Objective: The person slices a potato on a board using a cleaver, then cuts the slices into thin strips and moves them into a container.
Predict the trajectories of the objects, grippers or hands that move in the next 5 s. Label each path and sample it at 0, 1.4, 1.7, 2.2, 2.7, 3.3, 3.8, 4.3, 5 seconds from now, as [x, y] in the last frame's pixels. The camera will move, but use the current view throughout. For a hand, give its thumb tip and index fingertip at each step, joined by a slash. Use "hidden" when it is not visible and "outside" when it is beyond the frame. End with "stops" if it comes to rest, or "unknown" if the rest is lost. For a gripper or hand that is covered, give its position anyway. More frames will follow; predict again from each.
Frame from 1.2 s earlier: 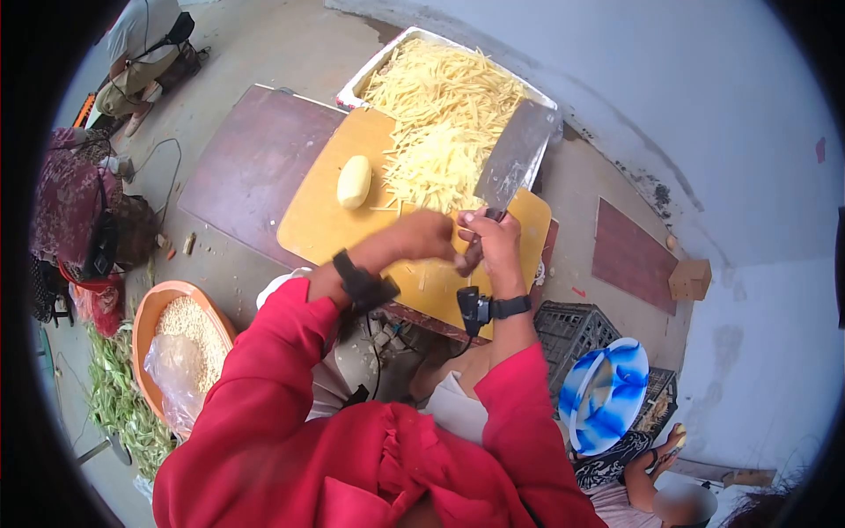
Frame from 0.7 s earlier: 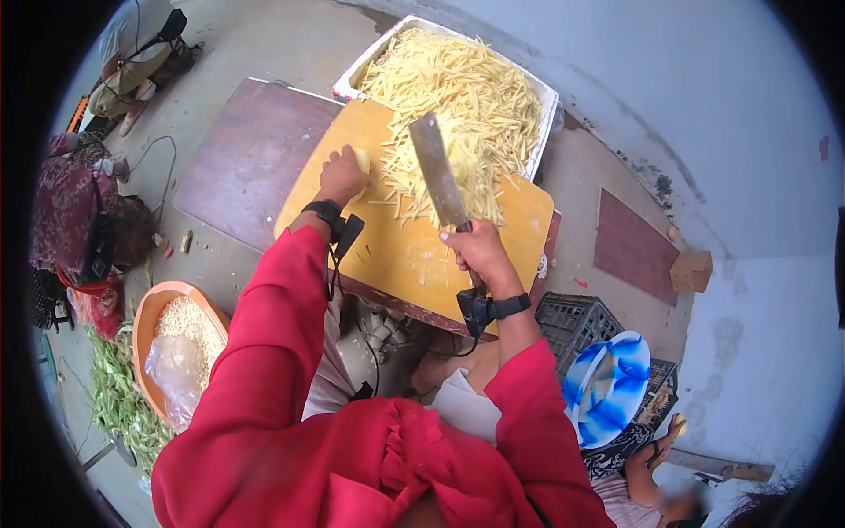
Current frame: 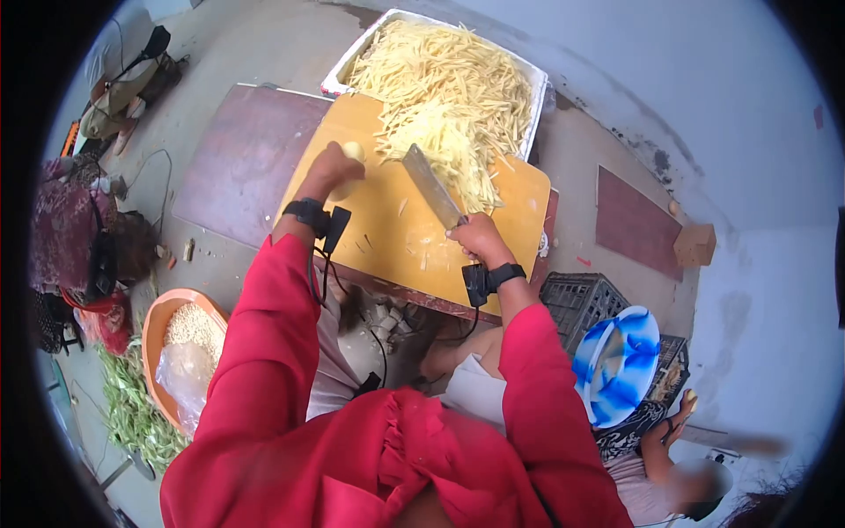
steel cleaver with dark handle: [434, 191] [440, 238] [471, 209] [476, 181] [477, 161] [435, 215] [489, 216] [497, 213] [548, 190]
whole peeled potato: [349, 161] [364, 197] [389, 216] [406, 227] [399, 230] [399, 230] [399, 230] [399, 230] [407, 231]
left hand: [360, 173]/[337, 155] [372, 209]/[361, 177] [389, 235]/[394, 198] [403, 244]/[405, 202] [370, 146]/[368, 162] [368, 129]/[404, 140] [424, 206]/[427, 209] [394, 176]/[392, 173] [397, 255]/[408, 218]
right hand: [447, 234]/[458, 237] [463, 270]/[469, 268] [483, 253]/[489, 252] [475, 236]/[481, 240] [464, 217]/[469, 223] [429, 280]/[437, 289] [454, 257]/[451, 269] [452, 268]/[454, 280] [501, 243]/[503, 257]

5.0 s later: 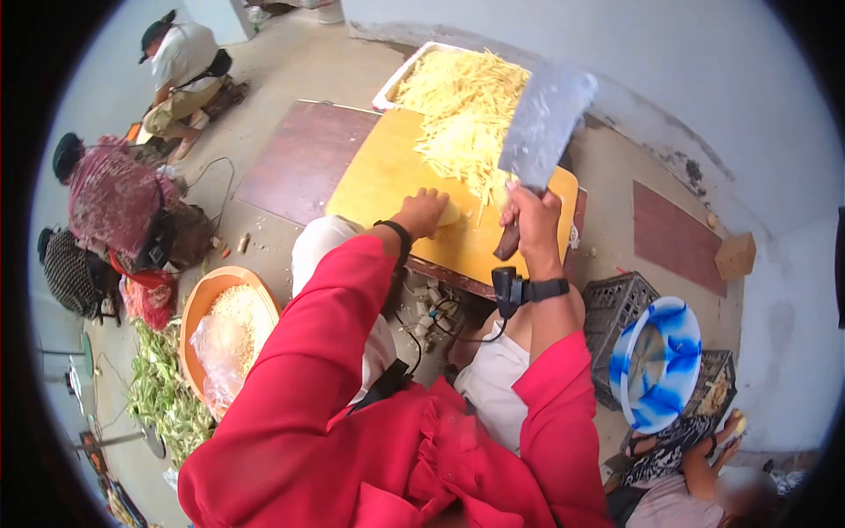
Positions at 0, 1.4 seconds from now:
steel cleaver with dark handle: [541, 135] [527, 168]
left hand: [433, 233]/[443, 202] [439, 229]/[462, 197]

